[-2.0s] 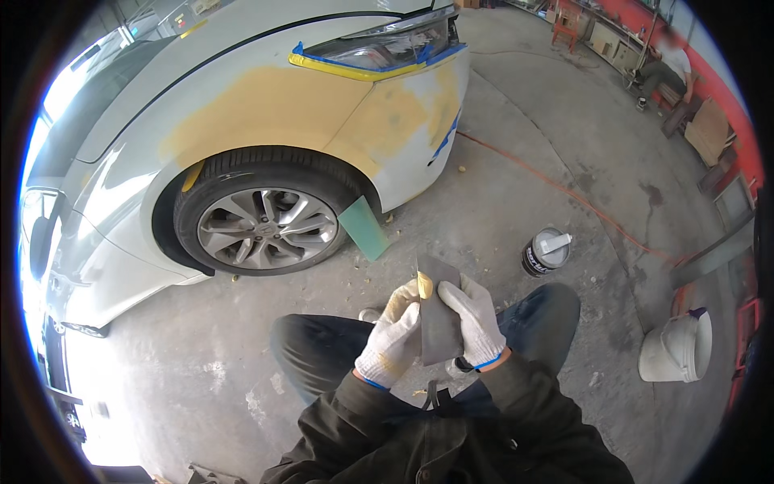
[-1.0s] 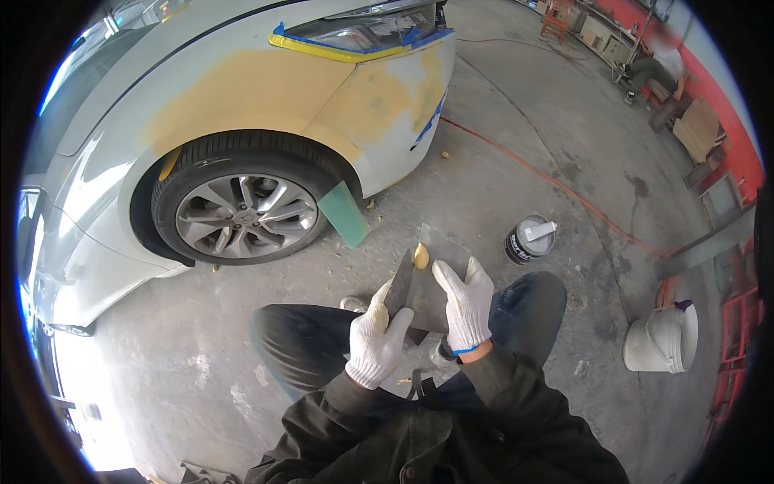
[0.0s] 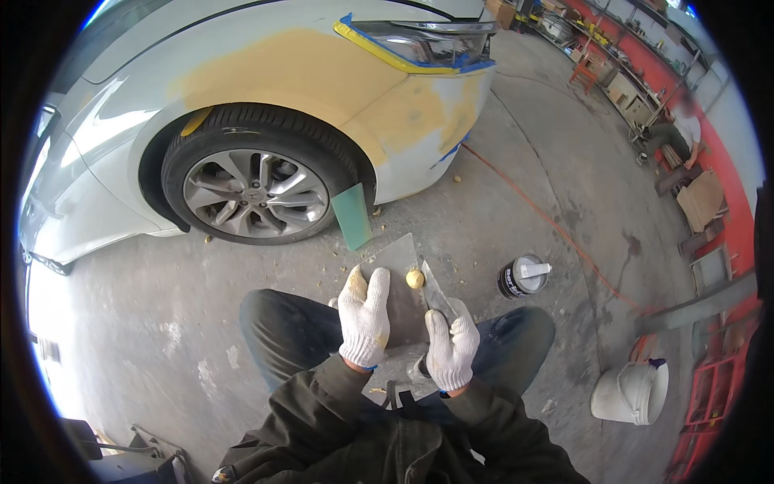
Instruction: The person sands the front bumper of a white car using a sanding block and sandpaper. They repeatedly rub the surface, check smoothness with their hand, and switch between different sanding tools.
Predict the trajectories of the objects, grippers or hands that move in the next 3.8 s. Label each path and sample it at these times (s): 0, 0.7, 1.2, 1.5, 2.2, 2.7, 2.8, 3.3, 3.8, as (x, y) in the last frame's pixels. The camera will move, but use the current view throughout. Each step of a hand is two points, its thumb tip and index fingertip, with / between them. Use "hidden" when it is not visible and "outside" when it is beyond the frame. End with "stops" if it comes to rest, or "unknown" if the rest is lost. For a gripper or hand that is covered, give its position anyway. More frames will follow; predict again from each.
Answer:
dark metal putty spreader: (394, 290) (380, 262) (391, 287) (407, 305) (408, 303) (406, 311) (408, 314) (375, 277) (387, 285)
light gray metal putty spreader: (438, 302) (442, 331) (440, 341) (448, 355) (428, 347) (423, 338) (426, 343) (438, 303) (430, 308)
lump of yellow body filler: (415, 280) (396, 244) (415, 277) (426, 292) (407, 294) (404, 301) (405, 303) (360, 249) (382, 268)
left hand: (380, 269)/(384, 277) (358, 243)/(364, 236) (379, 268)/(382, 271) (396, 279)/(398, 282) (394, 281)/(396, 281) (394, 292)/(395, 285) (395, 295)/(397, 287) (345, 262)/(349, 248) (391, 296)/(373, 272)
right hand: (429, 314)/(430, 305) (429, 311)/(393, 319) (414, 315)/(395, 327) (412, 332)/(400, 325) (405, 317)/(392, 321) (400, 305)/(377, 298) (400, 302)/(377, 302) (453, 287)/(434, 292) (439, 293)/(436, 292)

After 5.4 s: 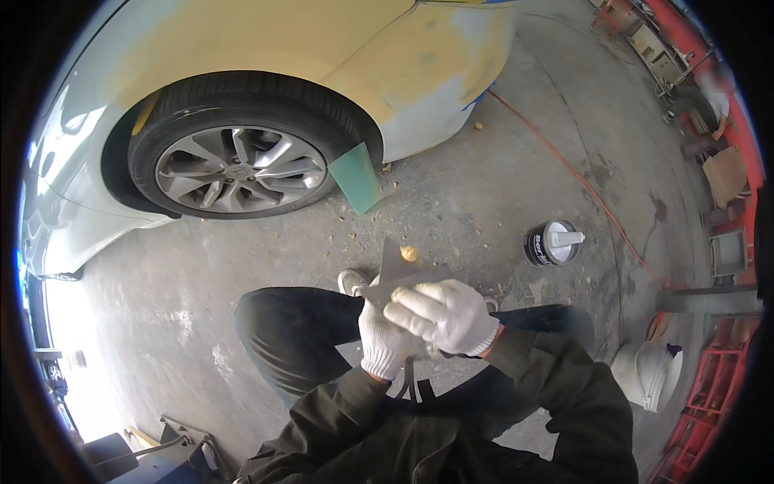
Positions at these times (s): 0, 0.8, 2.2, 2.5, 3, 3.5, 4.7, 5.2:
dark metal putty spreader: (402, 269) (409, 294) (378, 310) (404, 329) (440, 363) (388, 304) (439, 340) (426, 334)
light gray metal putty spreader: (405, 288) (468, 281) (461, 357) (470, 347) (470, 371) (457, 360) (463, 373) (441, 354)
lump of yellow body filler: (409, 253) (424, 165) stops
left hand: (391, 292)/(393, 270) (374, 268)/(378, 260) (354, 291)/(357, 274) (388, 304)/(386, 286) (439, 339)/(428, 326) (376, 274)/(372, 261) (433, 318)/(424, 311) (419, 312)/(411, 301)
right hand: (412, 320)/(393, 307) (459, 261)/(441, 278) (437, 322)/(397, 364) (449, 318)/(407, 334) (426, 334)/(403, 326) (436, 359)/(403, 364) (417, 328)/(400, 345) (414, 348)/(394, 348)

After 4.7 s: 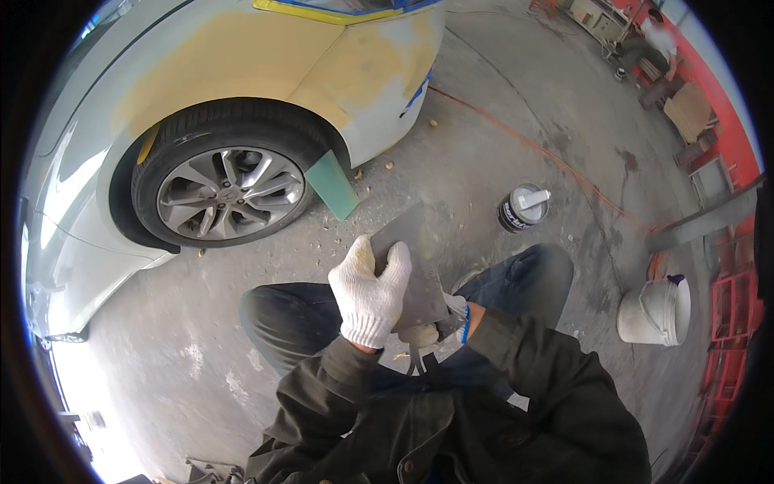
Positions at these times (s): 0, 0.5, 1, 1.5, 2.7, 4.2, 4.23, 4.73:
dark metal putty spreader: (409, 266) (394, 260) (395, 256) (365, 231) (371, 251) (406, 247) (406, 244) (403, 251)
light gray metal putty spreader: (451, 317) (423, 298) (425, 304) (450, 243) (427, 259) (449, 257) (444, 258) (451, 248)
left hand: (397, 245)/(391, 245) (382, 238)/(376, 235) (380, 237)/(375, 231) (342, 234)/(337, 218) (395, 260)/(385, 240) (405, 258)/(389, 247) (406, 258)/(390, 247) (414, 257)/(403, 230)
right hand: (399, 283)/(387, 301) (397, 295)/(380, 301) (386, 308)/(368, 273) (457, 225)/(447, 218) (422, 252)/(425, 237) (451, 237)/(444, 223) (447, 238)/(442, 226) (450, 237)/(449, 227)

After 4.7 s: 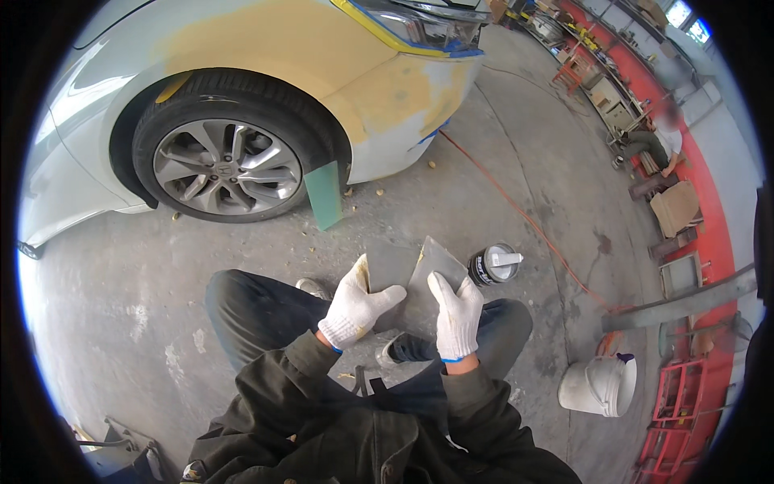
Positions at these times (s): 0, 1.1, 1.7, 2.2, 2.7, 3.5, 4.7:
dark metal putty spreader: (389, 276) (387, 273) (367, 338) (365, 323) (370, 289) (361, 310) (381, 260)
light gray metal putty spreader: (433, 284) (426, 286) (399, 291) (405, 272) (422, 266) (401, 278) (412, 293)
left hand: (399, 284)/(394, 257) (393, 287)/(389, 278) (385, 316)/(377, 300) (381, 310)/(374, 293) (363, 329)/(372, 279) (356, 332)/(370, 309) (388, 295)/(385, 282)
right hand: (435, 274)/(435, 266) (427, 272)/(428, 258) (401, 291)/(402, 278) (404, 277)/(409, 261) (424, 254)/(422, 241) (392, 268)/(383, 254) (411, 282)/(421, 270)

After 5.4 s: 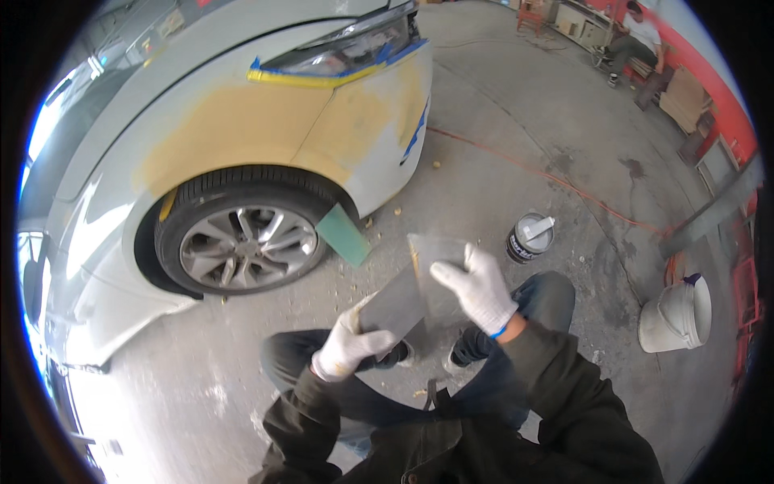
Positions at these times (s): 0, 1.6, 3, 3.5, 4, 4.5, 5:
dark metal putty spreader: (394, 309) (405, 297) (363, 306) (384, 300) (398, 370) (393, 307) (404, 325)
light gray metal putty spreader: (440, 278) (454, 285) (406, 289) (406, 311) (413, 309) (427, 306) (445, 252)
left hand: (395, 333)/(398, 300) (403, 318)/(405, 283) (351, 299)/(339, 286) (394, 319)/(373, 293) (410, 346)/(401, 333) (398, 320)/(383, 292) (393, 302)/(389, 310)
right hand: (429, 273)/(426, 257) (451, 264)/(444, 252) (406, 266)/(405, 260) (399, 296)/(394, 273) (403, 300)/(408, 298) (418, 292)/(417, 284) (447, 232)/(449, 231)

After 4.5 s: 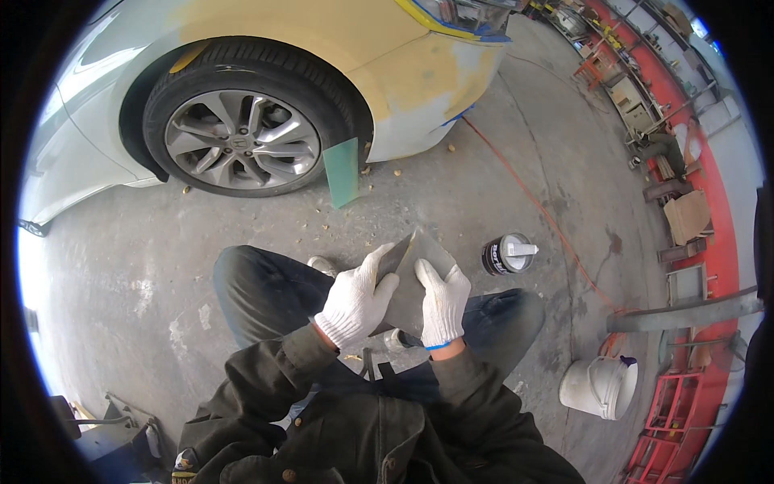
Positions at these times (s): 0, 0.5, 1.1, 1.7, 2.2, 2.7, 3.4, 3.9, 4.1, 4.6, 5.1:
dark metal putty spreader: (392, 264) (398, 286) (373, 266) (396, 270) (419, 266) (439, 262) (401, 266) (407, 269) (409, 270) (430, 265) (413, 323)
light gray metal putty spreader: (423, 276) (470, 233) (419, 301) (434, 327) hidden hidden (445, 271) (454, 283) (458, 288) (450, 295) (481, 281)
left hand: (393, 279)/(387, 244) (400, 259)/(385, 265) (374, 223)/(375, 223) (405, 244)/(402, 244) (429, 280)/(424, 275) (438, 244)/(428, 247) (393, 232)/(384, 233) (431, 270)/(429, 268) (380, 236)/(384, 226) (434, 287)/(428, 239) (418, 307)/(412, 282)
right hand: (422, 258)/(421, 251) (484, 215)/(481, 215) (418, 288)/(416, 290) (406, 289)/(377, 289) (408, 267)/(379, 301) (397, 242)/(373, 273) (402, 235)/(382, 262) (428, 260)/(408, 278) (468, 271)/(452, 272) (458, 282)/(453, 274) (497, 267)/(493, 262)

